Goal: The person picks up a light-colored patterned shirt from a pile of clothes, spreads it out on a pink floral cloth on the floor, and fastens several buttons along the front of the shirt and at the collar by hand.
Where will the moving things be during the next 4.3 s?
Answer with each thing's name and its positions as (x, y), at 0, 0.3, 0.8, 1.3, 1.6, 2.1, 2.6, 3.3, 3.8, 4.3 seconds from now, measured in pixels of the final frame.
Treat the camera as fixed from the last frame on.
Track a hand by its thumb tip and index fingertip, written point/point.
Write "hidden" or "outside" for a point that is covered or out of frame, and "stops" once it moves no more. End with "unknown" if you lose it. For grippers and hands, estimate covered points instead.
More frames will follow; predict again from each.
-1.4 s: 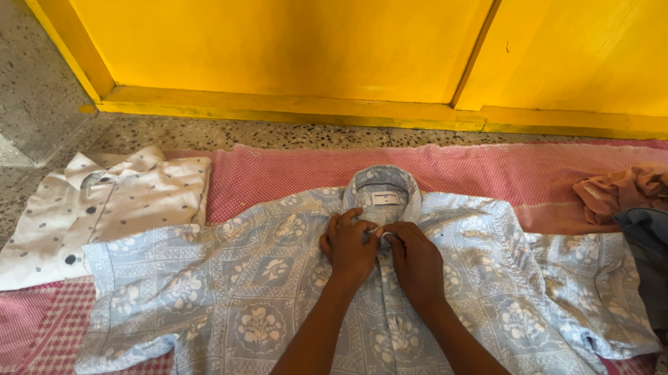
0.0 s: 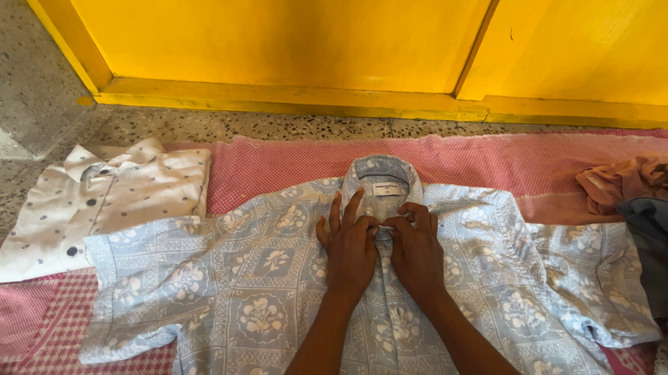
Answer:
left hand: (375, 229)/(377, 229) (372, 232)/(376, 230) (368, 233)/(368, 228) (369, 249)/(372, 242) (378, 246)/(372, 249) (384, 251)/(381, 255) (384, 243)/(380, 253) (385, 249)/(382, 253) stops
right hand: (393, 233)/(386, 224) (391, 226)/(396, 212) (403, 238)/(385, 217) (380, 263)/(396, 245) (400, 257)/(405, 250) (397, 262)/(398, 252) (394, 258)/(397, 254) (393, 259)/(395, 252) (392, 260)/(401, 256) (394, 258)/(399, 256)

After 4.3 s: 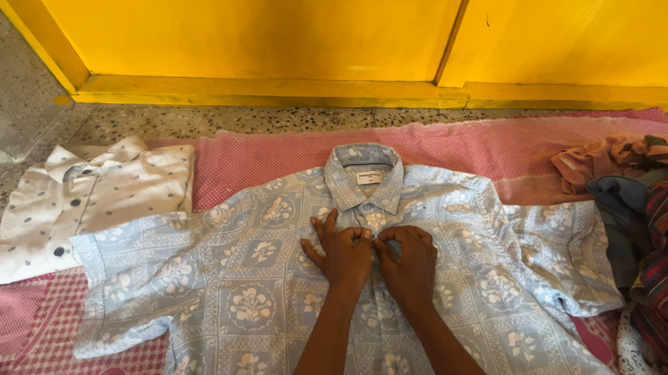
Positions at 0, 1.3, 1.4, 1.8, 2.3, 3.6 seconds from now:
left hand: (370, 234)/(367, 242) (366, 295)/(364, 294) (367, 294)/(365, 295) (376, 300)/(370, 300) (373, 300)/(371, 301) (368, 303)/(363, 297)
right hand: (375, 243)/(380, 241) (385, 301)/(391, 291) (380, 318)/(393, 302) (386, 313)/(389, 302) (383, 310)/(387, 301) (384, 304)/(389, 298)

